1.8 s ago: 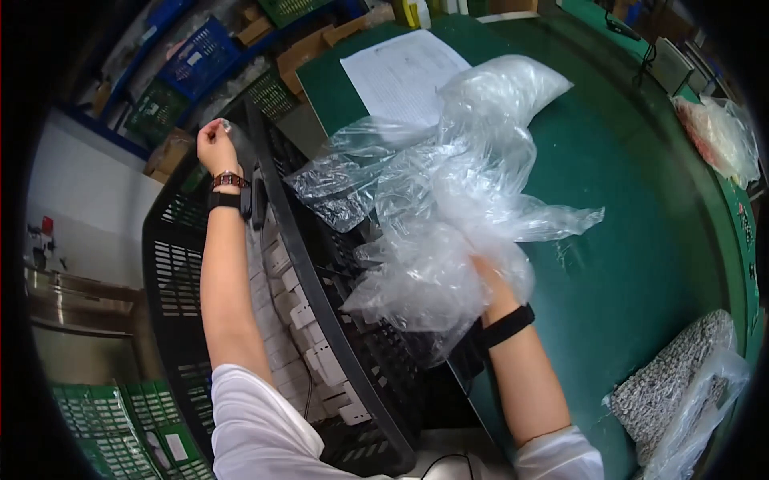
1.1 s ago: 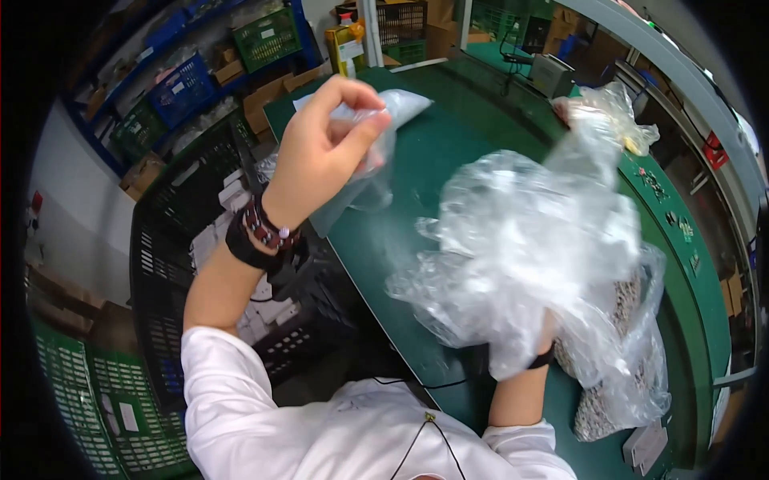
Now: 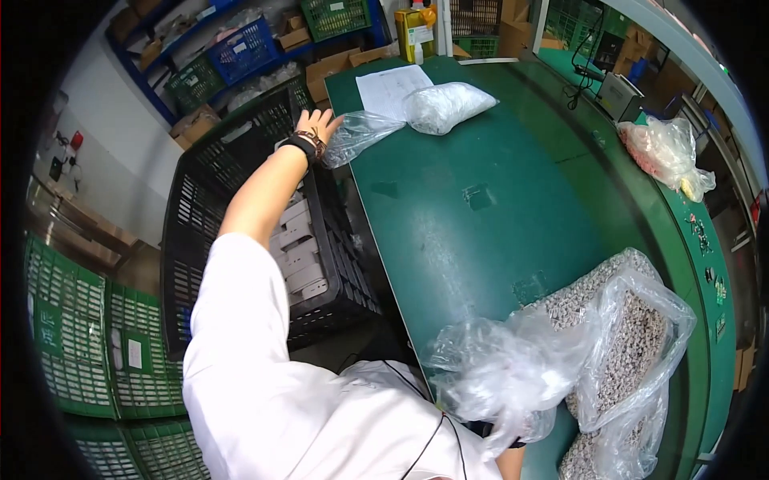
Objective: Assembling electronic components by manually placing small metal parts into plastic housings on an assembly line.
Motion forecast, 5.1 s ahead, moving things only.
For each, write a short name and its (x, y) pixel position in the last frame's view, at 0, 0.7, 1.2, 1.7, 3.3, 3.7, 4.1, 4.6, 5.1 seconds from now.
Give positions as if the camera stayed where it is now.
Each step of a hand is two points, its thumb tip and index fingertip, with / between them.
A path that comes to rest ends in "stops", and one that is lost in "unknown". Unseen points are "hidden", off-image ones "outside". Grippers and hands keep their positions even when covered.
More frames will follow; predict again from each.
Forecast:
bunch of crumpled clear plastic bags: (505, 374) (427, 363) (422, 366) (365, 331) (564, 281) (559, 269) (576, 287) (558, 263) (551, 251)
clear plastic bag: (359, 136) (407, 175) (499, 270) (495, 281) (560, 255) (565, 262) (578, 288) (560, 262) (553, 250)
left hand: (317, 140)/(334, 123) (429, 136)/(428, 132) (509, 261)/(490, 249) (478, 220)/(471, 235) (526, 334)/(519, 324) (514, 311)/(524, 308) (542, 291)/(576, 254) (548, 236)/(568, 221) (521, 272)/(535, 260)
right hand: (488, 404)/(482, 383) (443, 364)/(455, 330) (450, 367)/(439, 341) (401, 331)/(404, 326) (573, 285)/(563, 254) (555, 250)/(556, 229) (576, 293)/(584, 255) (568, 250)/(568, 223) (568, 244)/(564, 217)

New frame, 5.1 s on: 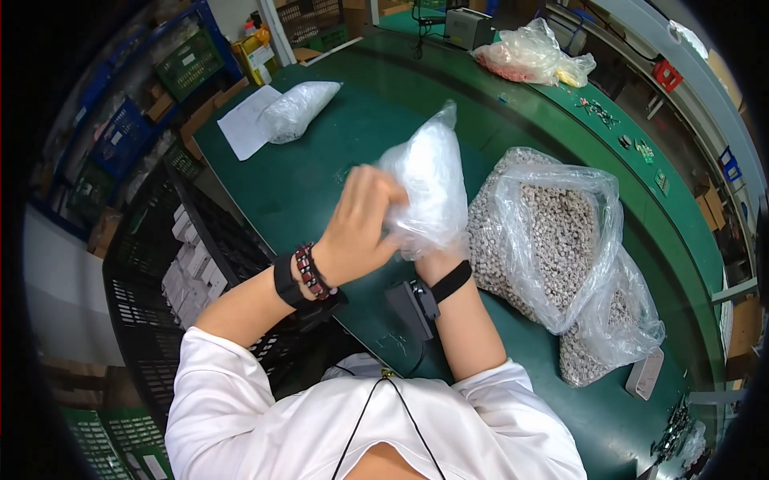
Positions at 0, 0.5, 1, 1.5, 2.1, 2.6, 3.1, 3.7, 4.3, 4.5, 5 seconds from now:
bunch of crumpled clear plastic bags: (429, 186) (384, 168) (347, 159) (306, 135) stops
clear plastic bag: (429, 184) (387, 170) (347, 159) (306, 135) stops
black plastic crate: (192, 276) (192, 276) (192, 276) (192, 276) (165, 291) (198, 333) (177, 289) (161, 294) (178, 294) stops
white plastic housing: hidden hidden hidden (265, 350) (265, 350) (265, 350) (265, 350) (265, 350) (265, 350) (265, 350) (283, 356)
left hand: (400, 216)/(401, 199) (357, 154)/(347, 140) (282, 198)/(289, 175) (252, 329)/(234, 310) (228, 334)/(220, 312) (240, 344)/(227, 331) (220, 362)/(223, 370) (254, 383)/(253, 384) (262, 343)/(269, 352) (279, 349)/(298, 359) (251, 324)/(250, 332)
right hand: (437, 171)/(426, 150) (378, 204)/(379, 177) (345, 190)/(331, 176) (223, 223)/(208, 210) (217, 279)/(216, 277) (243, 337)/(244, 323) (257, 352)/(254, 340) (271, 365)/(277, 353) (281, 313)/(299, 320) (278, 320)/(299, 329) (308, 325)/(316, 341)

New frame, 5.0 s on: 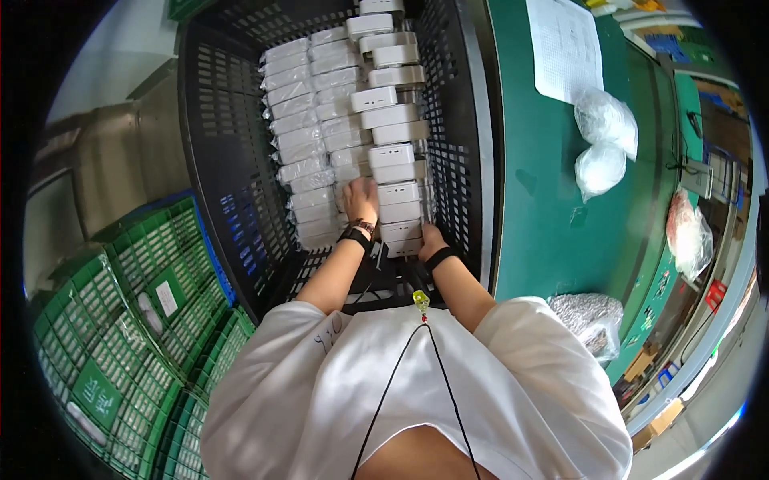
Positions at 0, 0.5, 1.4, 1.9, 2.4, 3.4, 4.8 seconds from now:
white plastic housing: (404, 247) (391, 245) (386, 245) (381, 242) (461, 258) (512, 360) (502, 379)
white plastic housing: (401, 230) (386, 232) (379, 232) (367, 231) (412, 230) (502, 339) (496, 341)
white plastic housing: (400, 212) (384, 211) (368, 215) (351, 219) (386, 208) (506, 330) (520, 314)
white plastic housing: (398, 192) (380, 196) (362, 198) (339, 206) (336, 183) (519, 326) (538, 278)
left hand: (375, 182)/(359, 179) (371, 193)/(360, 183) (375, 176)/(356, 183) (335, 178)/(341, 197) (286, 153)/(317, 140) (513, 331)/(518, 309) (511, 329)/(524, 330)
right hand: (426, 218)/(415, 226) (401, 222)/(412, 229) (400, 231)/(399, 231) (398, 213)/(377, 223) (484, 208)/(419, 202) (511, 353)/(504, 348) (508, 342)/(508, 345)

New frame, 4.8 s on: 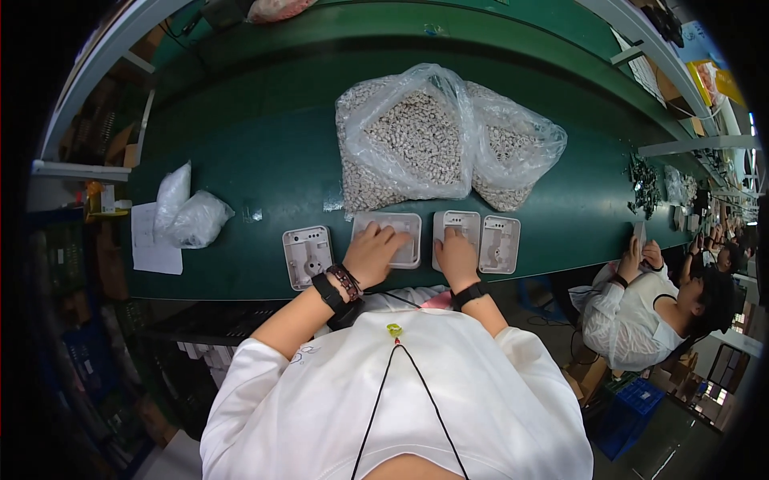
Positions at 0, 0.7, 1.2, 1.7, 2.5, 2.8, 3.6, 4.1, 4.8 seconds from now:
white plastic housing: (308, 256) (327, 256) hidden hidden hidden hidden hidden hidden hidden
white plastic housing: hidden hidden hidden (308, 349) (300, 318) (289, 322) (298, 334) (298, 344) (191, 355)
white plastic housing: (254, 352) (254, 352) (254, 352) (254, 352) (254, 352) (254, 352) (270, 341) (272, 354) (166, 381)
white plastic housing: (244, 342) (244, 342) (244, 342) (244, 342) (244, 342) (244, 342) (260, 331) (262, 347) (150, 371)
white plastic housing: (237, 346) (237, 346) (237, 346) (237, 346) (237, 346) (237, 346) (250, 336) (254, 354) (145, 386)
white plastic housing: (227, 353) (227, 353) (227, 353) (227, 353) (227, 353) (227, 353) (239, 342) (246, 368) (147, 416)
left hand: (391, 264)/(400, 239) (318, 251)/(306, 247) (249, 338)/(232, 331) (315, 354)/(310, 359) (309, 335)/(304, 334) (251, 341)/(240, 344) (232, 329)/(244, 329) (242, 358)/(253, 351) (162, 441)/(157, 421)
right hand: (437, 241)/(447, 236) (490, 239)/(518, 231) (266, 340)/(265, 331) (289, 359)/(292, 363) (300, 322)/(312, 325) (290, 324)/(292, 330) (297, 318)/(292, 323) (294, 324)/(289, 334) (178, 338)/(178, 348)

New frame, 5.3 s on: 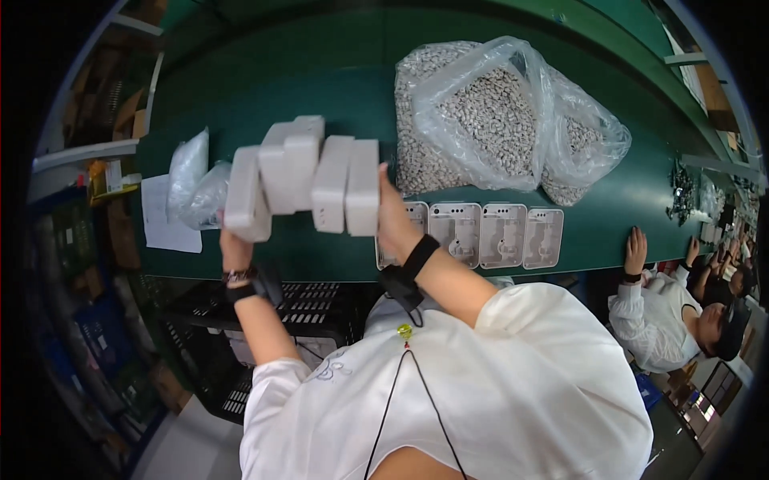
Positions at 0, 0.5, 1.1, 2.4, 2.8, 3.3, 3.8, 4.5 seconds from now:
white plastic housing: (363, 186) (369, 148) (359, 227) (367, 234) stops
white plastic housing: (332, 184) (353, 106) (353, 106) (353, 106) (267, 211) (269, 244) hidden hidden
white plastic housing: (304, 162) (327, 97) (327, 97) (327, 97) (327, 97) (327, 97) (324, 82) (356, 138)
white plastic housing: (278, 168) (296, 107) (296, 107) (296, 107) (296, 107) (296, 107) (288, 100) (284, 138)
white plastic housing: (246, 192) (272, 133) (315, 244) (325, 232) stops
left hand: (217, 212)/(235, 194) (273, 136)/(265, 135) (305, 222)/(285, 212) (352, 125)/(329, 97) (226, 193)/(245, 157) (263, 222)/(268, 210) (297, 115)/(285, 92) (269, 129)/(270, 116)
right hand: (378, 162)/(345, 169) (376, 115)/(366, 117) (364, 194)/(349, 200) (405, 223)/(401, 206) (560, 332)/(580, 339) (567, 280)/(555, 256) (302, 109)/(298, 91) (382, 149)/(381, 141)

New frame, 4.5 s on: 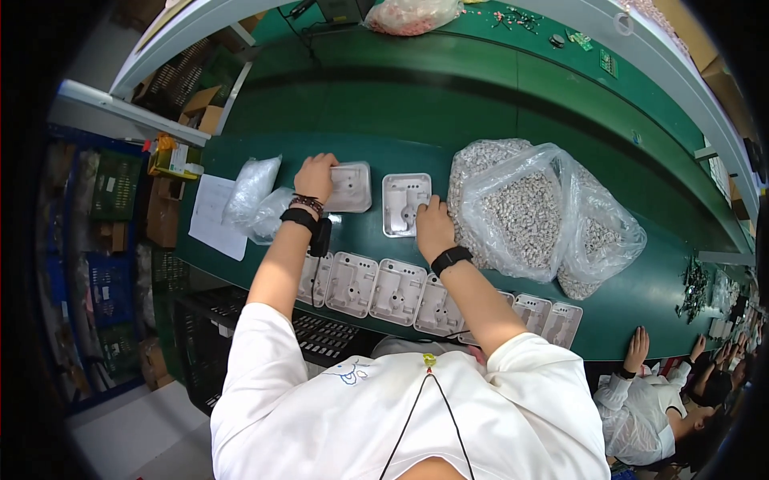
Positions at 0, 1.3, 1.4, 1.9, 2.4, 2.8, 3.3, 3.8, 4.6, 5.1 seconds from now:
white plastic housing: (561, 325) (575, 329) (581, 325) stops
white plastic housing: hidden (307, 264) (315, 264) hidden hidden hidden hidden hidden (371, 285) (371, 285)
white plastic housing: (346, 187) (370, 208) stops
handful of small white parts: hidden hidden hidden hidden hidden (535, 186) hidden hidden (546, 326) (533, 335)
small white part: hidden hidden hidden hidden hidden hidden hidden hidden (559, 324) (546, 333)
left hand: (333, 174)/(336, 163) (304, 260)/(290, 268) (315, 262)/(299, 272) (514, 222)/(519, 203) (517, 168)/(505, 157) (546, 189)/(529, 183) (535, 312)/(544, 309) (513, 286)/(522, 284) (547, 331)/(553, 321) (538, 339)/(540, 332)
right hand: (426, 218)/(426, 211) (574, 326)/(583, 323) (586, 327)/(590, 325) (594, 326)/(592, 319) (589, 324)/(590, 319) (602, 331)/(601, 326) (533, 351)/(554, 340) (525, 342)/(534, 339) (557, 332)/(562, 332) (552, 341)/(553, 337)

